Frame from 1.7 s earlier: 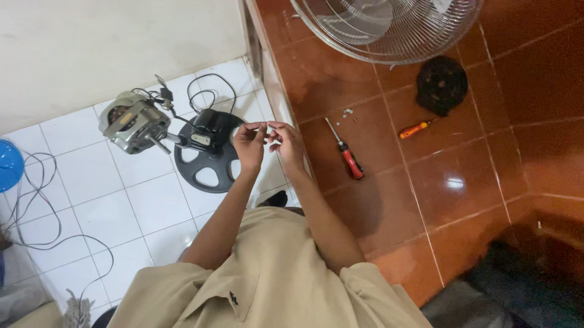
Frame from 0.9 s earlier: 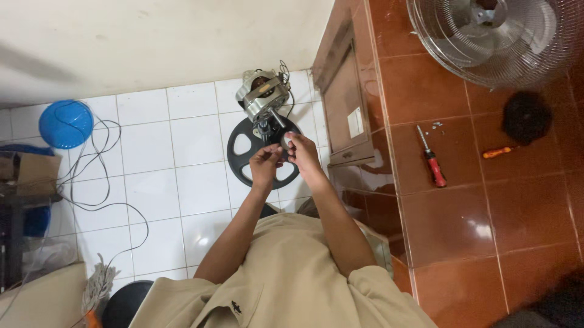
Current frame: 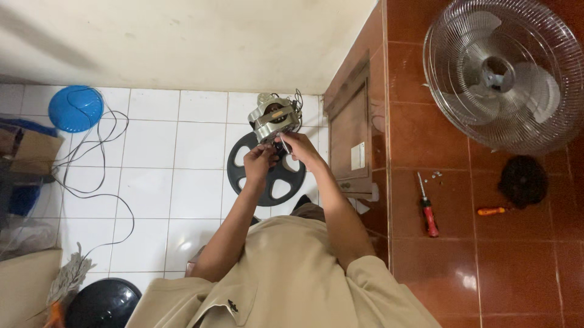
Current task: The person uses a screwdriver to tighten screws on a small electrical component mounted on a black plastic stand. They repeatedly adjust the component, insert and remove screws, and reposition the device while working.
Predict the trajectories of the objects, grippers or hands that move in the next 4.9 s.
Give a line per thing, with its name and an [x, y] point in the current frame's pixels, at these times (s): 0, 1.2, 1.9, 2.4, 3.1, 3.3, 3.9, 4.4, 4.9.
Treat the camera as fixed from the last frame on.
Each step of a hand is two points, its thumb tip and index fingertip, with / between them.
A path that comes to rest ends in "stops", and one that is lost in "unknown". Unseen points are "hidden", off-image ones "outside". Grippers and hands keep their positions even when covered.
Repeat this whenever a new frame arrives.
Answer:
silver fan motor on black stand: [275, 118] [276, 120] [286, 131] [293, 132] [294, 137] [300, 134] [287, 139] stops
left hand: [270, 147]/[273, 147] [265, 138]/[265, 136] [259, 140]/[262, 140] [270, 147]/[272, 147] [253, 145]/[262, 146] [263, 140]/[268, 149] [262, 148]/[268, 151] [266, 148]/[271, 149] [265, 150]/[271, 146]
right hand: [282, 135]/[277, 143] [275, 134]/[273, 148] [280, 144]/[275, 157] [290, 150]/[286, 163] [291, 153]/[290, 167] [297, 151]/[295, 166] [284, 157]/[285, 163] stops

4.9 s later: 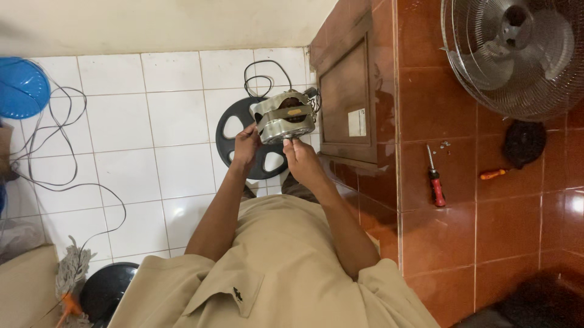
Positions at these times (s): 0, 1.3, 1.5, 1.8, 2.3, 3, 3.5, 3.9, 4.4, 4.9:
silver fan motor on black stand: [285, 116] [289, 125] [293, 126] [297, 125] [300, 125] [293, 133] [303, 142] [307, 147] [294, 134] [287, 123]
left hand: [257, 127]/[263, 122] [256, 110]/[271, 115] [268, 111]/[278, 115] [271, 120]/[278, 118] [276, 125]/[266, 113] [272, 127]/[271, 124] [269, 126]/[276, 131] [274, 148]/[273, 143] [275, 139]/[271, 133] [272, 146]/[277, 139]
right hand: [286, 143]/[286, 148] [287, 145]/[290, 157] [291, 145]/[291, 156] [287, 148]/[295, 151] [290, 152]/[333, 94] [274, 160]/[298, 111] [281, 161]/[302, 108] [286, 153]/[316, 99] [271, 137]/[309, 94] [283, 128]/[317, 102]

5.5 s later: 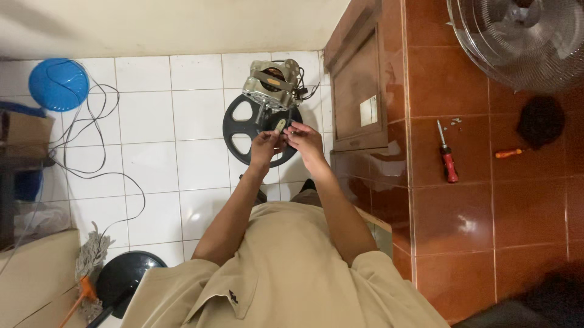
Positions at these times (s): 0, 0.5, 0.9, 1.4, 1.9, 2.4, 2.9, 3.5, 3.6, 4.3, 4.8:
silver fan motor on black stand: [272, 83] [272, 83] [272, 83] [272, 83] [272, 83] [272, 83] [272, 83] [223, 78] [217, 80] [209, 100] [222, 99]
small metal screw: [282, 133] [269, 134] [275, 135] [273, 134] [263, 128] [264, 123] [271, 125] hidden hidden hidden hidden
left hand: [275, 131]/[277, 134] [264, 138]/[268, 138] [270, 139]/[271, 139] [271, 134]/[273, 137] [270, 138]/[265, 134] [266, 134]/[260, 122] [264, 121]/[268, 124] [251, 122]/[254, 123] [246, 125]/[248, 124] [219, 137]/[225, 134] [218, 136]/[225, 134]
right hand: [292, 136]/[293, 126] [275, 138]/[271, 129] [280, 138]/[277, 131] [277, 139]/[274, 132] [265, 124]/[265, 122] [269, 122]/[267, 119] [285, 126]/[281, 127] [261, 117]/[258, 119] [257, 117]/[254, 118] [248, 126]/[246, 130] [280, 110]/[277, 110]

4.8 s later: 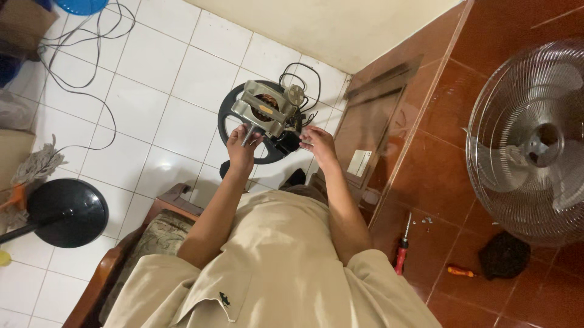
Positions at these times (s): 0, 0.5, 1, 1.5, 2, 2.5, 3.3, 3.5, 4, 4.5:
silver fan motor on black stand: [264, 108] [281, 110] [304, 107] [304, 107] [304, 107] [304, 107] [304, 107] [304, 107] [304, 107] [271, 101]
left hand: [240, 127]/[247, 128] [254, 145]/[256, 145] [252, 148]/[256, 149] [251, 153]/[255, 152] [256, 140]/[258, 142] [255, 136]/[257, 138] [257, 142]/[259, 145] [252, 143]/[254, 144] [251, 143]/[253, 141] [239, 138]/[246, 134]
right hand: [308, 131]/[305, 129] [318, 163]/[316, 161] [315, 182]/[312, 180] [315, 182]/[311, 181] [315, 176]/[311, 175] [306, 185]/[302, 181] [302, 193]/[299, 188] [303, 188]/[299, 184] [291, 162]/[289, 160] [275, 135]/[279, 132]

